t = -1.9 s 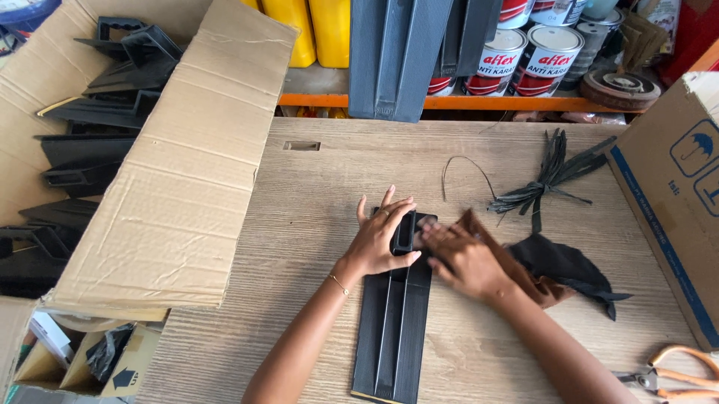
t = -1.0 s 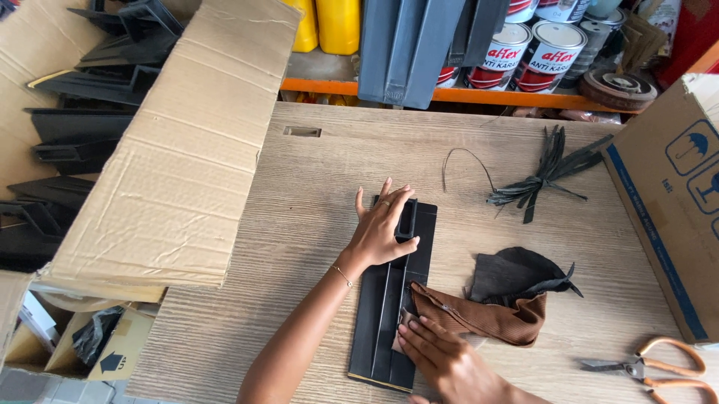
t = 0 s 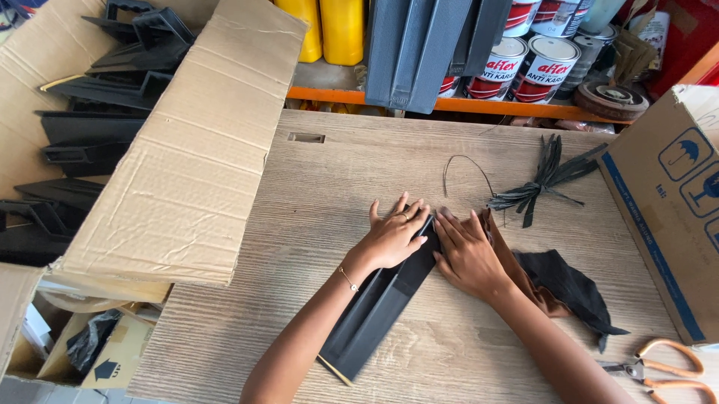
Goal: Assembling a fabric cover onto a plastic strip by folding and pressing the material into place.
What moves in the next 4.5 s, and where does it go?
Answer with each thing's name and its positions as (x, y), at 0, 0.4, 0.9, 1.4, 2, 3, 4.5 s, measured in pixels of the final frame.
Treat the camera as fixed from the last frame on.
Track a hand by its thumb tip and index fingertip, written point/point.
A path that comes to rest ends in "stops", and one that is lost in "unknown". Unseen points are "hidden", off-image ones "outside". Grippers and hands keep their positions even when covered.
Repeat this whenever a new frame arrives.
black plastic trowel with handle: (380, 294) (359, 258) (357, 260) (364, 262) stops
brown and black cloth rag: (530, 277) (541, 300) (543, 303) (545, 302) (553, 300) (541, 308) (536, 308)
left hand: (423, 239)/(429, 208) (400, 257)/(443, 249) (457, 262)/(439, 222) (443, 259)/(450, 201) (446, 248)/(442, 211) (447, 249)/(439, 226) (447, 250)/(437, 228)
right hand: (433, 257)/(434, 222) (437, 312)/(439, 270) (453, 310)/(441, 296) (458, 298)/(449, 292) (451, 282)/(450, 265) (448, 320)/(448, 313) (450, 315)/(449, 318)

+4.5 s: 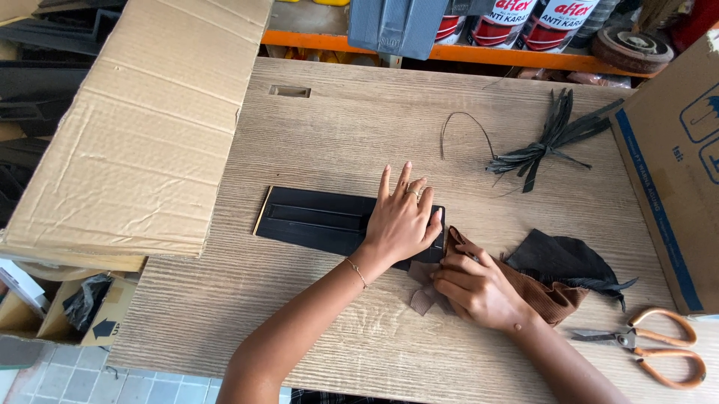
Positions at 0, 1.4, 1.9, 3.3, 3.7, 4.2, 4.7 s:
brown and black cloth rag: (530, 277) (528, 274) (520, 267) (538, 270) (546, 273) (542, 267) (535, 266)
left hand: (439, 216)/(429, 192) (438, 216)/(429, 193) (442, 222)/(428, 196) (445, 237)/(451, 209) (432, 247)/(463, 219) (431, 248)/(457, 224) (424, 256)/(451, 231)
right hand: (439, 284)/(438, 286) (450, 282)/(436, 277) (425, 294)/(424, 274) (440, 268)/(454, 259) (462, 257)/(446, 247) (448, 265)/(441, 242) (434, 297)/(436, 273)

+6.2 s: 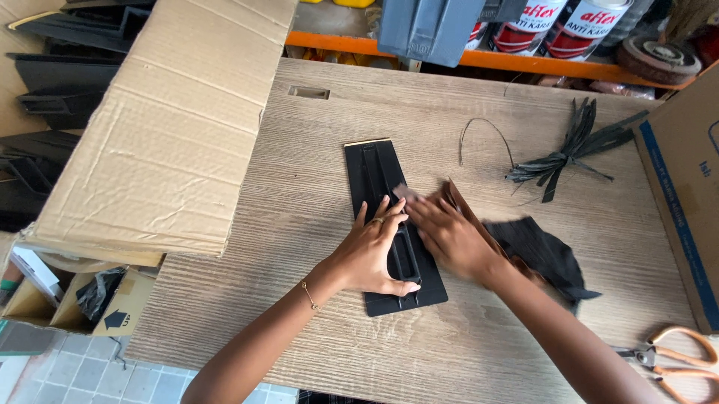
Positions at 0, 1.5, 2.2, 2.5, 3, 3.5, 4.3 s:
black plastic trowel with handle: (393, 228) (411, 265) (402, 268) (403, 263) (406, 257) (403, 263) (404, 265)
brown and black cloth rag: (508, 245) (519, 210) (521, 250) (521, 234) (494, 214) (486, 202) (489, 198)
left hand: (412, 293)/(406, 219) (416, 345)/(433, 258) (434, 350)/(419, 232) (435, 340)/(409, 228) (436, 332)/(412, 235) (433, 333)/(412, 234) (437, 334)/(407, 228)
right hand: (419, 236)/(403, 210) (432, 193)/(422, 169) (439, 286)/(420, 253) (439, 224)/(417, 201) (400, 213)/(390, 206) (410, 198)/(393, 178) (411, 184)/(394, 167)

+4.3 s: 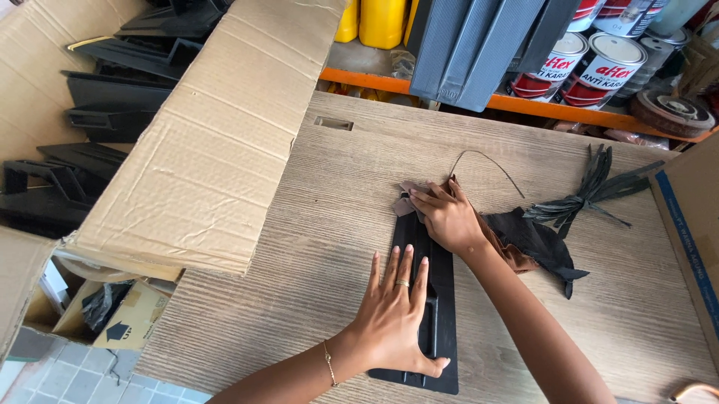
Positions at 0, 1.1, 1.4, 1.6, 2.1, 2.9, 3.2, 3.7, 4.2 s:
brown and black cloth rag: (503, 233) (505, 239) (505, 242) (505, 243) (508, 248) (525, 272) (518, 250) stops
left hand: (449, 368)/(426, 257) (449, 367)/(425, 257) (450, 365)/(424, 258) (451, 365)/(425, 259) (451, 364)/(427, 259) (442, 361)/(427, 259) (448, 361)/(429, 260) (448, 361)/(428, 261) (450, 366)/(442, 269)
right hand: (427, 214)/(411, 197) (410, 218)/(404, 226) (417, 198)/(412, 210) (418, 235)/(405, 244) (426, 245)/(406, 222) (434, 281)/(420, 256) (435, 224)/(427, 195) (427, 235)/(418, 207) (436, 233)/(426, 221)

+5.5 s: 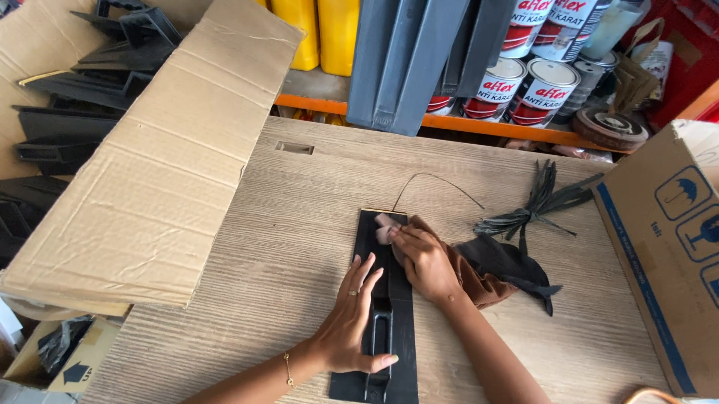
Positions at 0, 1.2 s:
brown and black cloth rag: (476, 269) (462, 267)
right hand: (409, 254)/(390, 233) (389, 287)/(383, 278)

